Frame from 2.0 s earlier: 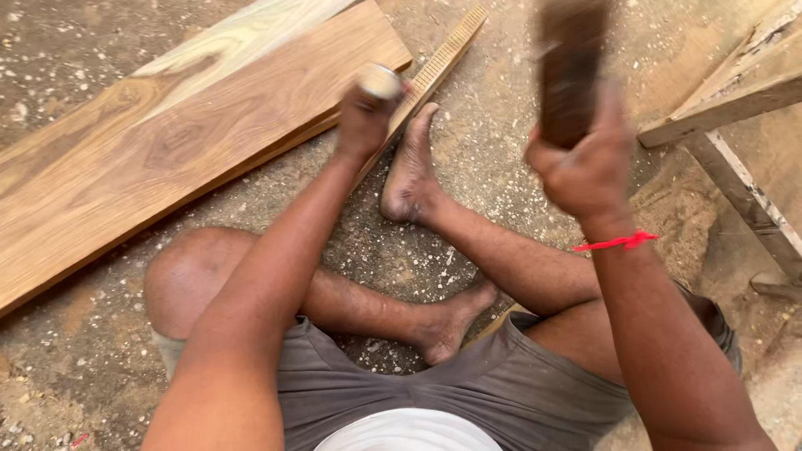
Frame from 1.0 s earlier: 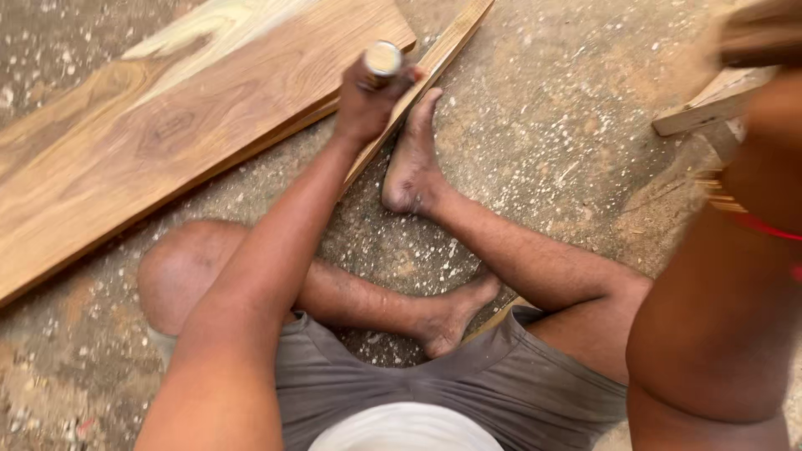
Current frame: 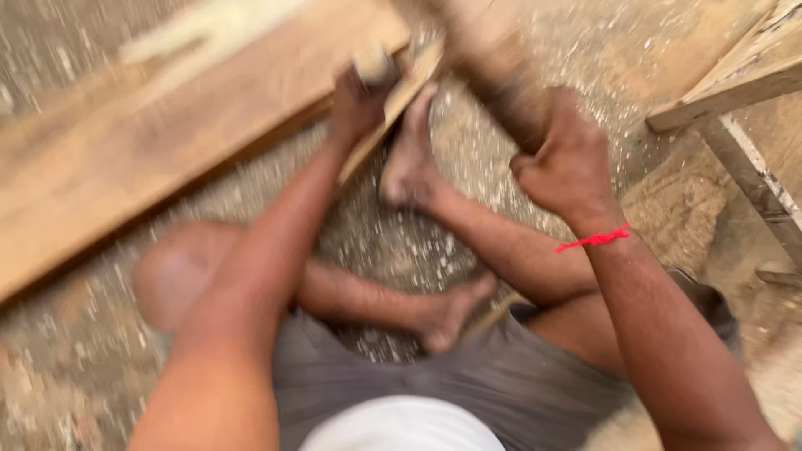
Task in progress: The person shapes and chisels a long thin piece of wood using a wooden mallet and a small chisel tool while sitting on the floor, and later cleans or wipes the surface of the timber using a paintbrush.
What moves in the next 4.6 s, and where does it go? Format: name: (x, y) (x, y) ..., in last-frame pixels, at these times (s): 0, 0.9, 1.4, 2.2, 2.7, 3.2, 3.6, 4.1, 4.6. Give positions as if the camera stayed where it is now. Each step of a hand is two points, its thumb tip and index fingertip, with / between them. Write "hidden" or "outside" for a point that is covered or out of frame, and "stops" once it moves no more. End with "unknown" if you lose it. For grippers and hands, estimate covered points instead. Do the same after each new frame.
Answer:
wooden mallet: (482, 63) (606, 63) (448, 57) (524, 71) (601, 68) (593, 70) (586, 71) (562, 71) (541, 69)
wooden-handled chisel: (372, 69) (411, 74) (393, 71) (368, 57) (408, 56) (393, 29) (369, 42) (408, 48) (397, 32)
left hand: (402, 68)/(398, 58) (427, 67)/(424, 56) (419, 69)/(412, 51) (405, 62)/(402, 55) (429, 63)/(416, 56) (437, 52)/(427, 48) (420, 54)/(419, 51) (431, 60)/(420, 52) (440, 54)/(438, 45)
right hand: (527, 150)/(547, 96) (543, 141)/(579, 94) (509, 155)/(529, 108) (525, 140)/(567, 78) (434, 151)/(472, 69) (375, 131)/(396, 81) (558, 119)/(600, 65) (547, 138)/(559, 92) (381, 129)/(400, 84)

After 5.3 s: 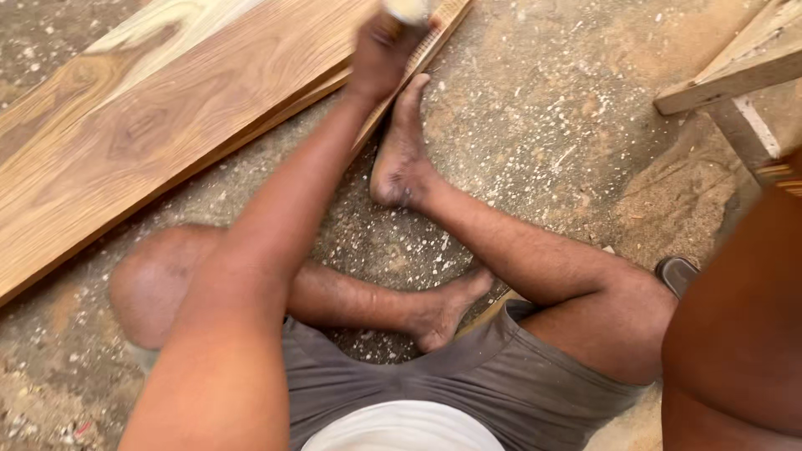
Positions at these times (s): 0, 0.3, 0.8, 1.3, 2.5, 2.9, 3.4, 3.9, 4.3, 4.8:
wooden mallet: (511, 46) (499, 45) (594, 44) (783, 41) (489, 45) (499, 67) (510, 92) (404, 292) (391, 292) (387, 291)
wooden-handled chisel: (401, 18) (404, 33) (377, 14) (420, 21) (398, 18) (383, 2) outside (320, 69) (404, 16) (352, 29)
left hand: (435, 32)/(434, 28) (427, 33)/(420, 27) (430, 16)/(420, 30) (437, 25)/(436, 19) (424, 22)/(419, 16) (442, 13)/(437, 13) outside (369, 78)/(348, 71) (433, 38)/(415, 24) (402, 37)/(385, 32)
right hand: (354, 128)/(370, 77) (540, 113)/(558, 55) (356, 132)/(375, 81) (599, 98)/(715, 22) (530, 114)/(554, 67) (400, 143)/(425, 52) (516, 222)/(541, 181) (416, 354)/(414, 341) (403, 366)/(410, 344) (403, 367)/(413, 331)

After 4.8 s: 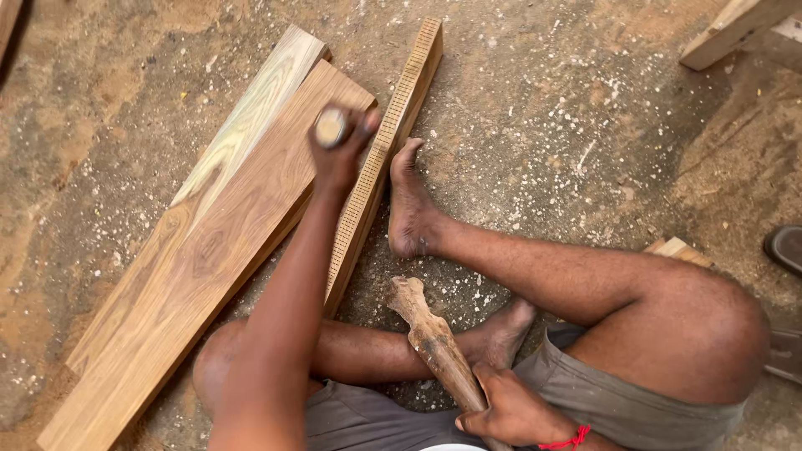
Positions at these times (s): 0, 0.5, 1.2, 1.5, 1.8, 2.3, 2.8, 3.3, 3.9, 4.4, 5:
wooden mallet: (435, 345) (437, 341) (440, 331) (440, 331) (440, 331) (440, 331) (440, 331) (440, 331) (440, 331) (441, 330) (451, 313)
wooden-handled chisel: (331, 129) (358, 232) (502, 285) (509, 294) (501, 305) (497, 317) (486, 328) (474, 316) (338, 295) (292, 286) (311, 278)
long thin notched timber: (380, 160) (380, 160) (374, 148) (373, 145) (391, 114) (385, 125) (381, 136) (383, 136) (279, 262) stops
left hand: (374, 118)/(360, 119) (394, 245)/(385, 230) (348, 269)/(320, 247) (330, 255)/(325, 247) (352, 233)/(342, 229) (345, 269)/(336, 255) (349, 277)/(332, 257) (360, 275)/(338, 252) (360, 317)/(348, 282) (328, 287)/(307, 277) (336, 270)/(321, 269)
right hand: (463, 424)/(471, 382) (455, 372)/(461, 325) (480, 316)/(468, 307) (486, 318)/(472, 311) (483, 330)/(467, 325) (480, 340)/(464, 332) (469, 353)/(454, 346) (455, 341)/(445, 333) (373, 334)/(364, 322) (463, 369)/(457, 310) (477, 378)/(459, 304)

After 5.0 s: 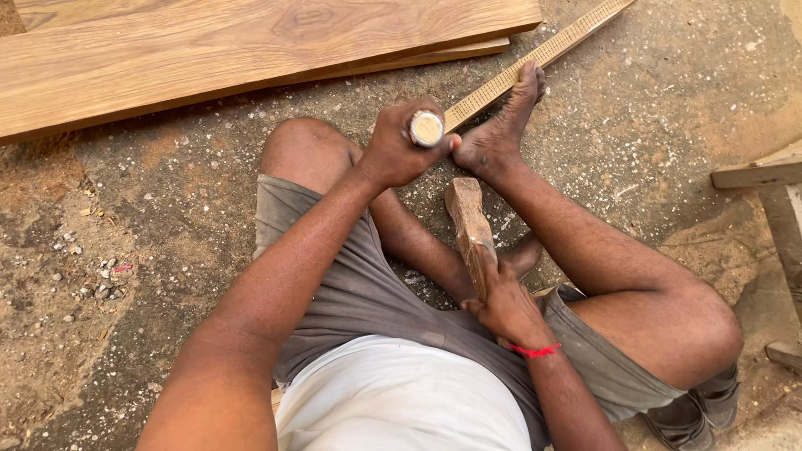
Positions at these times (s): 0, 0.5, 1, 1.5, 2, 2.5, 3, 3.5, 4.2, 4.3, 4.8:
wooden mallet: (476, 244) (563, 152) (498, 173) (683, 97) (487, 124) (449, 132) (744, 100) (526, 99) (525, 97) (595, 85) (494, 107)
wooden-handled chisel: (425, 129) (405, 127) (400, 127) (397, 128) (380, 103) (394, 102) (408, 101) (388, 94) (390, 87) (440, 123) (394, 103)
left hand: (458, 138)/(437, 128) (444, 145)/(426, 134) (439, 143)/(419, 133) (437, 146)/(419, 134) (421, 117)/(407, 107) (441, 142)/(425, 125) (448, 133)/(438, 125) (435, 116)/(422, 107) (436, 106)/(427, 101) (452, 120)/(443, 109) (437, 116)/(424, 99)
right hand: (468, 304)/(490, 241) (515, 256)/(577, 176) (477, 252)/(519, 181) (542, 181)/(591, 137) (501, 210)/(537, 139) (513, 187)/(525, 146) (590, 141)/(631, 110) (524, 182)/(567, 128) (529, 183)/(569, 135) (549, 167)/(602, 115) (513, 180)/(558, 153)

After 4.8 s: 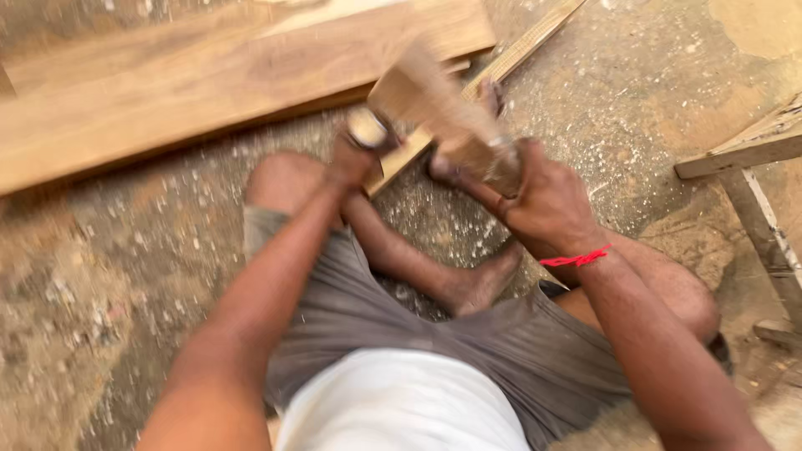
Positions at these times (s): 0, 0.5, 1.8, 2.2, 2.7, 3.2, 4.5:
wooden mallet: (454, 125) (661, 138) (675, 87) (445, 121) (770, 125) (598, 97) (515, 100)
wooden-handled chisel: (366, 130) (401, 133) (418, 131) (401, 138) (388, 108) (427, 140) (406, 116)
left hand: (407, 139)/(393, 124) (427, 140)/(416, 131) (444, 146)/(429, 140) (422, 141)/(415, 125) (430, 128)/(416, 125) (440, 134)/(431, 132) (437, 130)/(431, 119)
right hand: (478, 189)/(516, 161) (565, 153)/(605, 97) (575, 155)/(603, 112) (496, 190)/(528, 182) (637, 162)/(670, 126) (564, 182)/(586, 149) (546, 195)/(571, 155)

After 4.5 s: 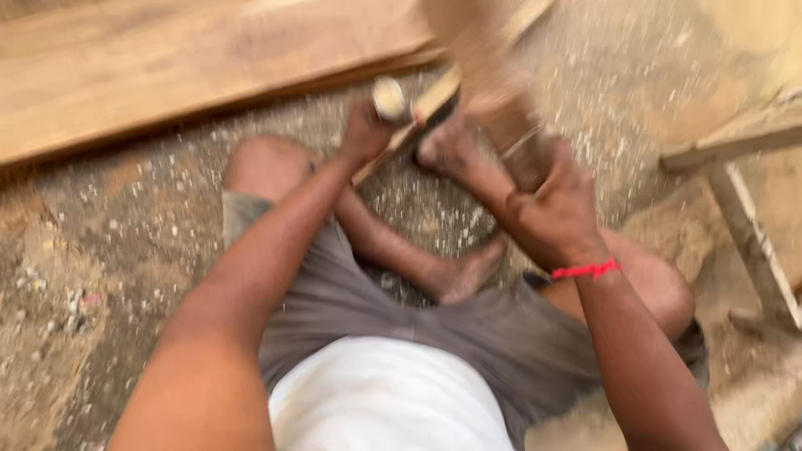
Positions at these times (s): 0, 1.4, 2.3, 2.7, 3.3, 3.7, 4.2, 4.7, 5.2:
wooden mallet: (495, 88) (459, 90) (549, 86) (744, 125) (705, 122) (527, 84) (639, 92) (763, 89) (574, 77)
wooden-handled chisel: (390, 101) (412, 100) (375, 75) (410, 95) (413, 73) (390, 71) (425, 88) (424, 66) (375, 73)
left hand: (420, 116)/(415, 105) (430, 112)/(427, 98) (419, 88)/(411, 84) (438, 102)/(430, 96) (452, 101)/(445, 96) (431, 95)/(428, 85) (444, 103)/(434, 93) (456, 91)/(447, 86) (423, 84)/(414, 84)
right hand: (523, 183)/(548, 144) (524, 177)/(539, 141) (537, 178)/(573, 136) (607, 142)/(654, 91) (660, 110)/(694, 89) (546, 170)/(570, 132) (572, 140)/(596, 108) (639, 122)/(683, 86) (559, 165)/(593, 128)

